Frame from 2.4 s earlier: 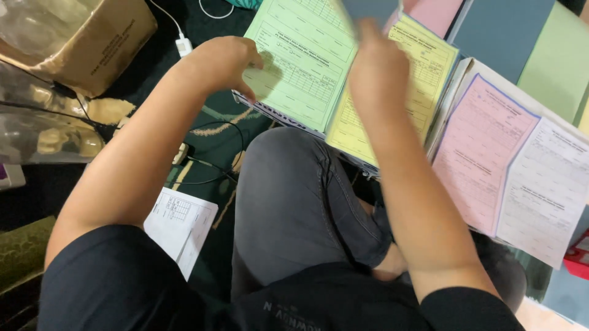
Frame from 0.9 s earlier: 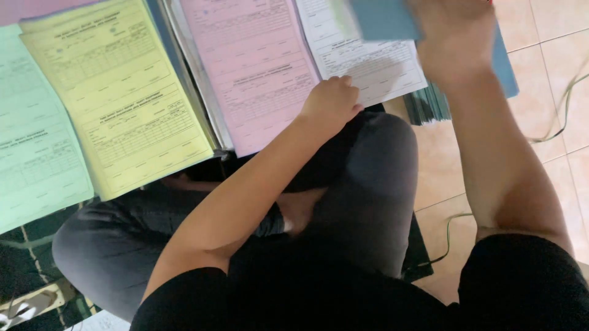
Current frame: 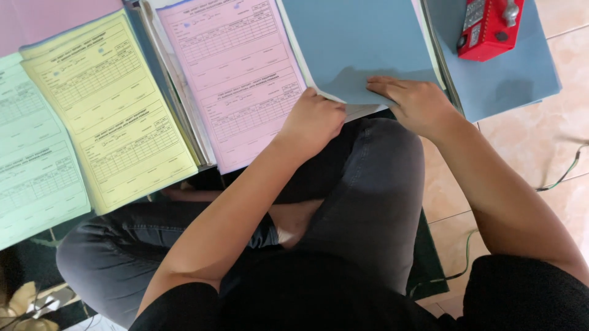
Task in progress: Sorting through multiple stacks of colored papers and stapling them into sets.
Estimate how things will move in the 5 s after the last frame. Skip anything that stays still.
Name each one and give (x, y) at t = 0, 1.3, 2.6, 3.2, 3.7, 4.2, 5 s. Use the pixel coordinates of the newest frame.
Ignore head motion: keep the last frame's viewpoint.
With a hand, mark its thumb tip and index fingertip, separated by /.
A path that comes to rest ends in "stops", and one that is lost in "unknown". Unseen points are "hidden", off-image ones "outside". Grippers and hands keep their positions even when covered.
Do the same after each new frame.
bundle of colored forms with blue cover sheet: (357, 41) (215, 90) (85, 121) (72, 141) stops
left hand: (340, 120)/(335, 117) (229, 165)/(224, 169) (116, 219)/(107, 209) (104, 217)/(106, 214) (99, 214)/(101, 215) (99, 214)/(101, 215) (91, 212)/(88, 209)
right hand: (390, 101)/(369, 85) (249, 151)/(250, 135) (148, 164)/(130, 157) (134, 186)/(132, 175) (135, 200)/(124, 182) (137, 200)/(123, 182) (138, 194)/(127, 179)

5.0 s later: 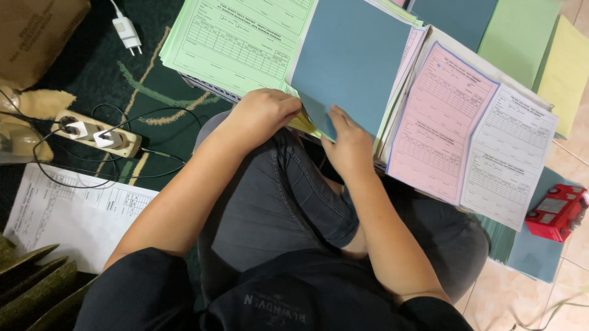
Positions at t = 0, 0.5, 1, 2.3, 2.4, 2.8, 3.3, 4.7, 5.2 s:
bundle of colored forms with blue cover sheet: (355, 60) (363, 55) (368, 59) (367, 59) (365, 59) (366, 57) (367, 57) hidden hidden
left hand: (293, 112)/(297, 108) (301, 110)/(285, 90) (301, 115)/(292, 97) (325, 121)/(312, 94) (328, 123)/(313, 96) (327, 120)/(316, 110) (324, 113)/(315, 102) (299, 105)/(296, 86) (294, 104)/(296, 89)
right hand: (329, 131)/(330, 112) (341, 112)/(344, 117) (345, 112)/(343, 114) (343, 121)/(342, 110) stops

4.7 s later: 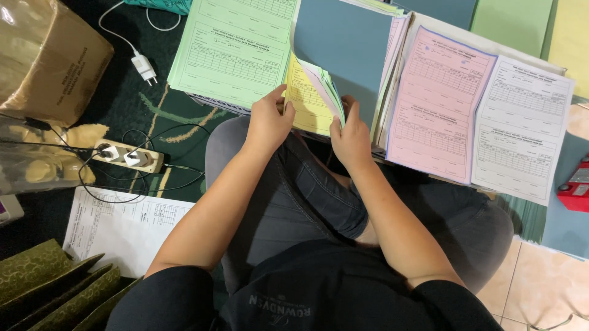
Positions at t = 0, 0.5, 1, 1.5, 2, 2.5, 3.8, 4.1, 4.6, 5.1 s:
bundle of colored forms with blue cover sheet: hidden hidden (345, 54) (339, 47) outside (243, 26) (533, 129) (536, 136) (524, 139) (510, 136)
left hand: (287, 106)/(284, 90) (284, 107)/(286, 93) (284, 110)/(291, 100) (293, 99)/(292, 91) (199, 102)/(198, 81) (194, 96)/(195, 83) (479, 197)/(469, 181) (481, 201)/(473, 185) (469, 189)/(457, 186) (452, 196)/(446, 190)

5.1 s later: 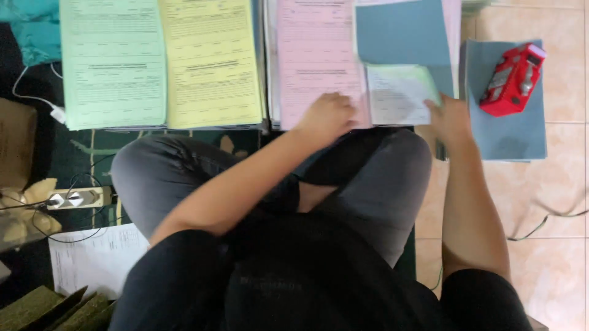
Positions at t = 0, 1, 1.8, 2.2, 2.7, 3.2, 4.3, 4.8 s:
bundle of colored forms with blue cover sheet: (405, 41) (300, 56) (191, 3) (192, 56) (188, 59) (188, 63) (196, 59) (197, 56)
left hand: (351, 122)/(343, 118) (281, 121)/(277, 124) (202, 142)/(192, 122) (195, 138)/(190, 114) (193, 139)/(186, 120) (165, 138)/(163, 128) (169, 132)/(164, 130) (175, 136)/(170, 121)
right hand: (432, 103)/(437, 100) (316, 113)/(313, 108) (238, 68)/(233, 59) (218, 110)/(226, 104) (214, 116)/(223, 107) (216, 116)/(224, 105) (223, 115)/(225, 104) (225, 115)/(230, 106)

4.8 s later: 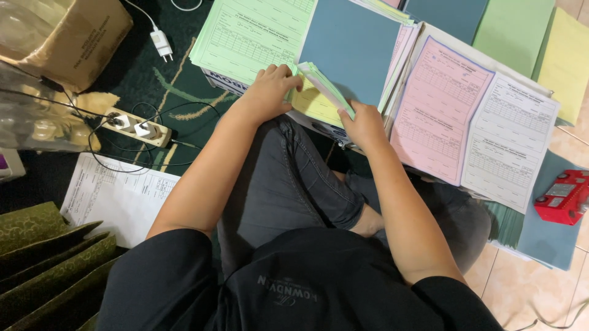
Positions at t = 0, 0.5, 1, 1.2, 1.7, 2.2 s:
bundle of colored forms with blue cover sheet: (354, 51) (353, 45) (273, 4) (266, 11) (305, 11) (547, 160)
left hand: (288, 106)/(295, 91) (277, 74)/(278, 68) (217, 83)/(216, 63) (210, 71)/(211, 66) (278, 39)/(293, 7) (463, 187)/(460, 188)
right hand: (343, 113)/(345, 106) (349, 106)/(355, 102) (274, 50)/(269, 46) (263, 68)/(259, 68) (323, 42)/(318, 49) (564, 191)/(579, 163)

